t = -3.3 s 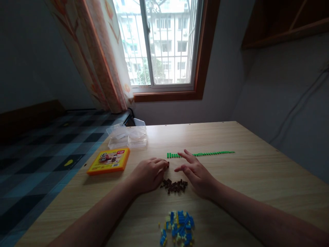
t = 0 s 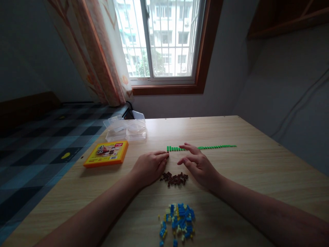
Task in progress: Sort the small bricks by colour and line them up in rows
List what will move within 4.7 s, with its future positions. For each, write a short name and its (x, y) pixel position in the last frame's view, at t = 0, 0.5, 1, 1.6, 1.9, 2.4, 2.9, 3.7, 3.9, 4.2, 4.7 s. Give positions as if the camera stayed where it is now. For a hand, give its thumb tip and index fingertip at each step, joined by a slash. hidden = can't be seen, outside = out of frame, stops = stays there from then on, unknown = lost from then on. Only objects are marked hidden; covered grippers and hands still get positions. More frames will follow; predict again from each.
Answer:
left hand: (167, 160)/(170, 157) (166, 160)/(170, 156) (166, 158)/(169, 155) (167, 168)/(164, 168) (166, 170)/(164, 168) (167, 170)/(162, 168) (167, 166)/(160, 166) (167, 166)/(157, 166) stops
right hand: (183, 160)/(177, 165) (184, 160)/(178, 166) (184, 159)/(178, 164) (179, 171)/(173, 178) (180, 165)/(174, 173) (178, 168)/(175, 170) (177, 170)/(174, 171) (178, 164)/(174, 164) (179, 158)/(176, 160) (178, 160)/(174, 162) (178, 163)/(175, 164)

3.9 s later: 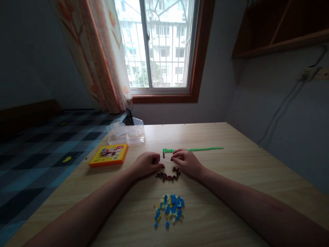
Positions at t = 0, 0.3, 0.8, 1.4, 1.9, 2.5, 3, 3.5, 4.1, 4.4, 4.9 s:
left hand: (163, 166)/(154, 165) (162, 165)/(153, 165) (162, 165)/(153, 166) (163, 163)/(160, 163) (162, 166)/(165, 165) (163, 166)/(165, 165) (162, 168)/(165, 167) (162, 167)/(165, 167) (163, 165)/(168, 166) (163, 165)/(168, 165) (163, 163)/(166, 164)
right hand: (173, 158)/(171, 160) (173, 161)/(169, 162) (172, 163)/(170, 164) (172, 163)/(169, 163) (172, 165)/(169, 166) (173, 163)/(170, 165) (173, 165)/(170, 166) (174, 161)/(172, 166) (173, 164)/(172, 169) (173, 163)/(170, 166) (180, 168)/(178, 168)

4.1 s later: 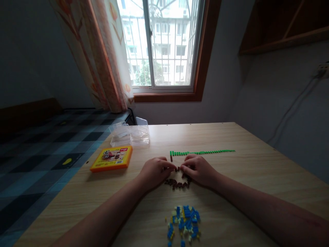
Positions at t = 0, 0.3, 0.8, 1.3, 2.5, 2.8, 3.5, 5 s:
small brown brick: hidden hidden (190, 172) (187, 172) (182, 170) stops
left hand: (171, 169)/(176, 170) (171, 168)/(176, 169) (171, 167)/(174, 167) (171, 168)/(174, 168) (171, 169)/(171, 171) (173, 178)/(169, 176) (169, 173)/(172, 174) (171, 171)/(173, 173)
right hand: (182, 168)/(181, 173) (182, 167)/(179, 170) (191, 173)/(188, 172) (189, 172)/(186, 173) (188, 168)/(183, 170) (189, 170)/(182, 172) (193, 184)/(179, 186) (193, 170)/(184, 176)

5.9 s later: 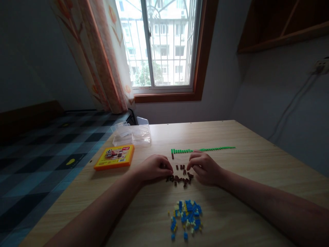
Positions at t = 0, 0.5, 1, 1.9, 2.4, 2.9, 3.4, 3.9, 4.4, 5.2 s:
small brown brick: (177, 167) (177, 167) (177, 167) (177, 167) (177, 167) (179, 163) (179, 163) (177, 159) stops
left hand: (172, 174)/(173, 175) (171, 171)/(172, 172) (169, 173)/(172, 173) (170, 174)/(177, 175) (169, 163)/(173, 164) (169, 160)/(172, 162) (170, 159)/(173, 160) (169, 158)/(172, 159) (168, 155)/(171, 156) (167, 155)/(171, 156)
right hand: (194, 166)/(189, 174) (194, 168)/(189, 177) (194, 167)/(188, 175) (194, 167)/(186, 172) (186, 168)/(176, 165) (186, 162)/(179, 159) (186, 161)/(181, 161) (181, 157)/(177, 157) stops

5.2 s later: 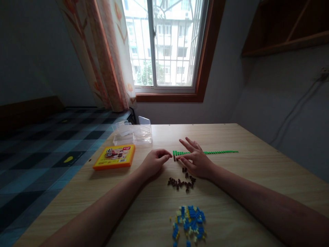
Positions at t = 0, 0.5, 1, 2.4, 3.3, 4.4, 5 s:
small brown brick: (184, 170) (184, 170) (184, 170) (180, 159) stops
right hand: (181, 159)/(176, 159) (182, 159)/(176, 159) (186, 161)/(183, 168) (184, 159)/(181, 162) (183, 159)/(179, 161) (184, 159)/(179, 161) (187, 164)/(189, 174)

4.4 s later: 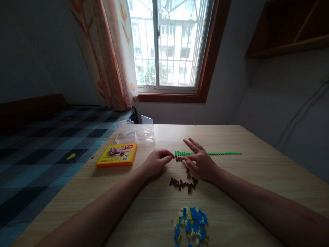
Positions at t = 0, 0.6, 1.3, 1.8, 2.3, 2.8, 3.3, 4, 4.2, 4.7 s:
small brown brick: (188, 171) (188, 171) (187, 165) (185, 161) stops
right hand: (186, 159)/(181, 161) (190, 165)/(192, 174) (188, 163)/(188, 170) (187, 159)/(183, 162) (187, 159)/(181, 158) (188, 160)/(183, 162) (187, 160)/(182, 160) stops

